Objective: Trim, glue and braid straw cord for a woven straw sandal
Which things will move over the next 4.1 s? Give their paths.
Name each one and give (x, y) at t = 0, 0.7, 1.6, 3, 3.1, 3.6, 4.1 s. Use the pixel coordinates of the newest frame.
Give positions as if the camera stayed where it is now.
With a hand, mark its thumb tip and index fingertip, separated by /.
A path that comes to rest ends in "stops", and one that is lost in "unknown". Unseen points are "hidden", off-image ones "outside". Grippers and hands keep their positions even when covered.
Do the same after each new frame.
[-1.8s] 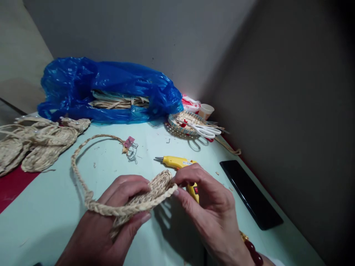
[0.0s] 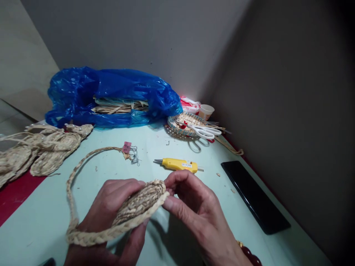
woven straw sandal sole: (140, 204) (138, 199) (129, 211) (141, 219) (137, 220) (121, 234) (124, 242)
braided straw cord with clips: (72, 233) (71, 222) (42, 211) (44, 194) (48, 190) (43, 195) (54, 201)
left hand: (139, 207)/(143, 186) (141, 201)/(148, 187) (126, 190)/(130, 170) (130, 192)/(129, 191) (131, 195)/(129, 191) (130, 199)/(132, 211) (132, 214)/(133, 226)
right hand: (163, 197)/(167, 189) (155, 198)/(163, 193) (142, 190)/(141, 186) (142, 193)/(146, 207) (140, 198)/(143, 211) (141, 165)/(119, 148) (86, 189)/(69, 197)

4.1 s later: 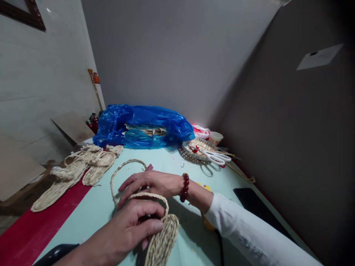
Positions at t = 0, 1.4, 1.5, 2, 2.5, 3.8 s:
woven straw sandal sole: (163, 241) (155, 211) (157, 214) (157, 219) (164, 220) (150, 204)
braided straw cord with clips: (117, 202) (196, 176) (196, 178) (199, 175) (200, 176) (195, 178)
yellow hot glue gun: (207, 207) (207, 207) (207, 207) (207, 207) (207, 207) (200, 187)
left hand: (167, 219)/(166, 231) (156, 201)/(162, 198) (157, 204)/(162, 197) (158, 214)/(165, 208) (162, 214)/(170, 209) (155, 194)/(155, 194)
right hand: (132, 197)/(122, 202) (186, 199)/(175, 190) (183, 202)/(172, 197) (184, 201)/(174, 202) (181, 201)/(173, 205) (198, 202)/(207, 211)

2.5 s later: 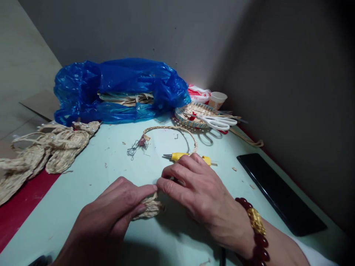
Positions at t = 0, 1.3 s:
woven straw sandal sole: (148, 208) (127, 192)
braided straw cord with clips: (195, 148) (189, 152)
yellow hot glue gun: (187, 157) (195, 163)
left hand: (145, 200)/(156, 192) (133, 178)/(135, 177)
right hand: (167, 186)/(159, 188) (193, 180)/(205, 189)

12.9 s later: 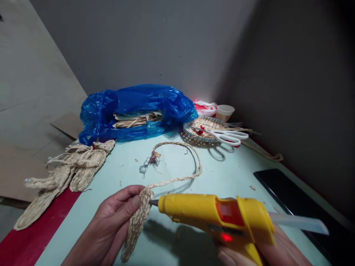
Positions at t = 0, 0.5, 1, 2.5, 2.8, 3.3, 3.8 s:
woven straw sandal sole: (138, 222) (139, 224) (131, 208) (153, 233) (151, 233) (148, 232) (147, 245)
braided straw cord with clips: (200, 171) (201, 173) (197, 164) (229, 184) (224, 191) (221, 204) (211, 206)
yellow hot glue gun: hidden hidden (216, 186) (213, 219) stops
left hand: (150, 198)/(145, 188) (152, 201)/(146, 193) (142, 189)/(138, 185) (151, 221)/(163, 208) (152, 216)/(163, 208) (157, 207)/(156, 197) (158, 212)/(152, 201)

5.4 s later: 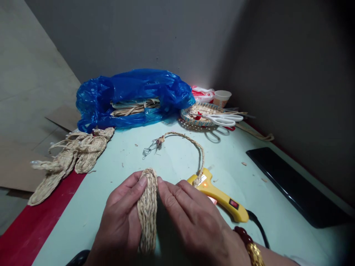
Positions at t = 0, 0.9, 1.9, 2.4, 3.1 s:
woven straw sandal sole: (148, 210) (149, 199) (150, 208) (164, 200) (172, 216)
braided straw cord with clips: (200, 171) (204, 171) (203, 173) (211, 172) (216, 168)
right hand: (172, 205)/(158, 184) (167, 201)/(152, 170) (167, 212)/(148, 178) (175, 197)/(160, 192) (187, 206)/(169, 200)

